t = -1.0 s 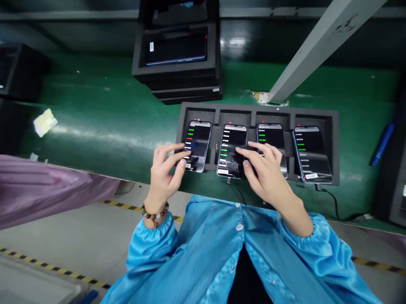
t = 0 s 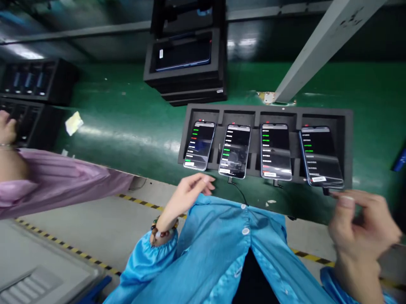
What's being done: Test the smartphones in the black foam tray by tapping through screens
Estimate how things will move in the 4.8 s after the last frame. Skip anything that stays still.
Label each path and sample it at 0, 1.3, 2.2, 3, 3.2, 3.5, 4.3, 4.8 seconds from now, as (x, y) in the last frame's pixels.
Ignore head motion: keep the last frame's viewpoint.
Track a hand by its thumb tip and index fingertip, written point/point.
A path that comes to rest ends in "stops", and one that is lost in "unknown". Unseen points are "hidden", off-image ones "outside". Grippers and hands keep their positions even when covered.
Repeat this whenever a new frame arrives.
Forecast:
short black USB adapter cable: (335, 196) (206, 200) (200, 174) (203, 181) stops
short black USB adapter cable: (287, 194) (287, 194) (287, 194) (284, 189) (283, 191) (277, 188) (373, 155) (380, 137)
short black USB adapter cable: (242, 193) (242, 193) (242, 193) (242, 193) (242, 193) (242, 193) (238, 188) (255, 198)
left hand: (211, 176)/(214, 181) (192, 116)/(195, 116) (197, 119)/(202, 124) (181, 136)/(189, 133) (210, 198)/(220, 190) (216, 183)/(220, 177) (237, 173)/(235, 182) (263, 189)/(254, 202)
right hand: (324, 199)/(324, 200) (207, 207)/(214, 208) (196, 177)/(203, 182) (283, 189)/(290, 188) (271, 182)/(274, 184) (271, 182)/(269, 183) (384, 95)/(379, 105) (260, 234)/(257, 225)

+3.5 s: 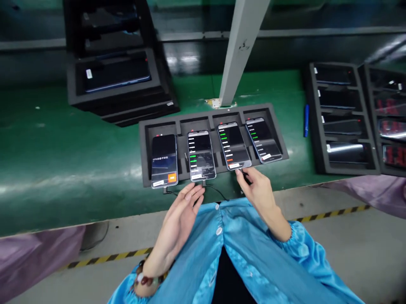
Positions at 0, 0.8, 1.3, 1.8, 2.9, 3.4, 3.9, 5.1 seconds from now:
black foam tray with four lit smartphones: (214, 144) (214, 144) (214, 144) (214, 144) (214, 144) (217, 144) (222, 146) (220, 150)
short black USB adapter cable: (245, 177) (293, 131) (291, 117) stops
short black USB adapter cable: (219, 192) (212, 189) (224, 192) (314, 118) (303, 110) stops
left hand: (191, 192)/(194, 185) (208, 176)/(209, 185) (230, 180)/(228, 195) (157, 164)/(157, 157) (221, 169)/(219, 148) (142, 160)/(143, 167) unknown
right hand: (238, 173)/(238, 175) (282, 92)/(284, 99) (242, 222)/(238, 215) (305, 124)/(296, 127) (256, 153)/(243, 152) (284, 138)/(279, 140) (289, 131)/(286, 145) (288, 145)/(284, 135)

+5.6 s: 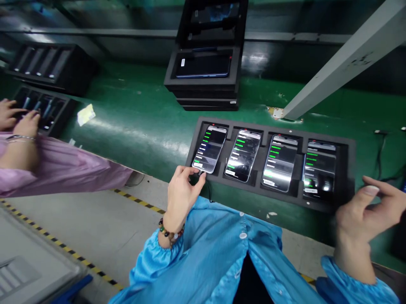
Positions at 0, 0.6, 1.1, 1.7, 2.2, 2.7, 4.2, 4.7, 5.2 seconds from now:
black foam tray with four lit smartphones: (266, 163) (268, 159) (283, 160) (283, 160) (269, 159) (265, 158) stops
short black USB adapter cable: (207, 185) (209, 174) (236, 191) (405, 184) (375, 182) stops
left hand: (204, 173)/(199, 172) (206, 170)/(200, 173) (237, 177)/(227, 185) (211, 143)/(202, 135) (206, 154)/(195, 143) (193, 149)/(189, 138) (217, 150)/(223, 142) (202, 150)/(206, 145) (204, 151)/(210, 147)
right hand: (371, 192)/(363, 177) (383, 196)/(365, 183) (364, 215)/(349, 202) outside/(389, 188) (380, 184)/(375, 169) (368, 188)/(371, 167) (312, 181)/(296, 171) (299, 180)/(285, 171) (258, 172)/(249, 161)

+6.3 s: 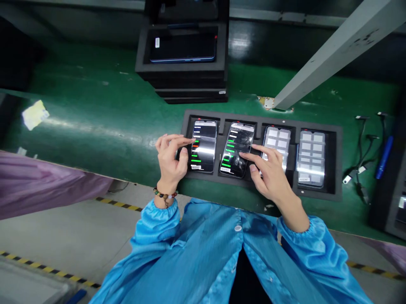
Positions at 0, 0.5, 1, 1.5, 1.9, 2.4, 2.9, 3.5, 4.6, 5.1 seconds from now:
left hand: (186, 147)/(193, 143) (186, 151)/(195, 149) (191, 147)/(198, 143) (190, 150)/(197, 151) (191, 154)/(197, 153) (190, 156)/(196, 154) (189, 156)/(196, 155) (196, 154)/(196, 137) (196, 145)/(199, 132) (191, 172)/(195, 160)
right hand: (253, 166)/(242, 156) (256, 165)/(245, 155) (257, 165)/(246, 155) (257, 165)/(245, 155) (257, 165)/(245, 155) (257, 165)/(246, 156) (257, 165)/(245, 156) (256, 166)/(244, 156) (239, 146)/(230, 135) (236, 176)/(222, 167)

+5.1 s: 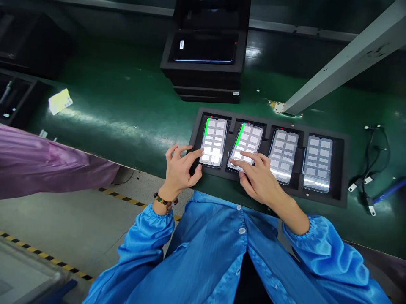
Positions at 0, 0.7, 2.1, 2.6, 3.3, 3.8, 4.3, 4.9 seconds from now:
left hand: (200, 166)/(204, 154) (197, 175)/(199, 169) (197, 171)/(203, 165) (199, 170)/(206, 165) (211, 171)/(220, 164) (213, 154)/(223, 145) (217, 135)/(227, 124) (204, 129)/(210, 122)
right hand: (243, 172)/(230, 162) (242, 179)/(227, 172) (252, 178)/(239, 169) (262, 182)/(249, 174) (263, 178)/(252, 169) (266, 161)/(257, 149) (264, 141)/(260, 130) (251, 137)/(246, 127)

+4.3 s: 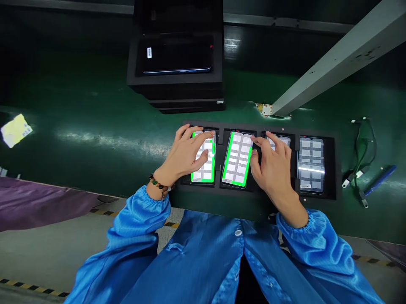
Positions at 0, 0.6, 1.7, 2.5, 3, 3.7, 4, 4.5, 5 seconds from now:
left hand: (207, 151)/(215, 137) (192, 146)/(197, 137) (209, 157)/(216, 148) (198, 161)/(206, 150) (193, 194)/(203, 187) (201, 190)/(209, 181) (188, 185)/(196, 177) (193, 176)/(201, 169) (191, 174)/(198, 165)
right hand: (256, 152)/(251, 140) (242, 150)/(236, 139) (253, 166)/(248, 154) (251, 162)/(240, 151) (250, 194)/(234, 182) (248, 189)/(233, 177) (251, 189)/(237, 176) (243, 179)/(231, 167) (247, 175)/(235, 163)

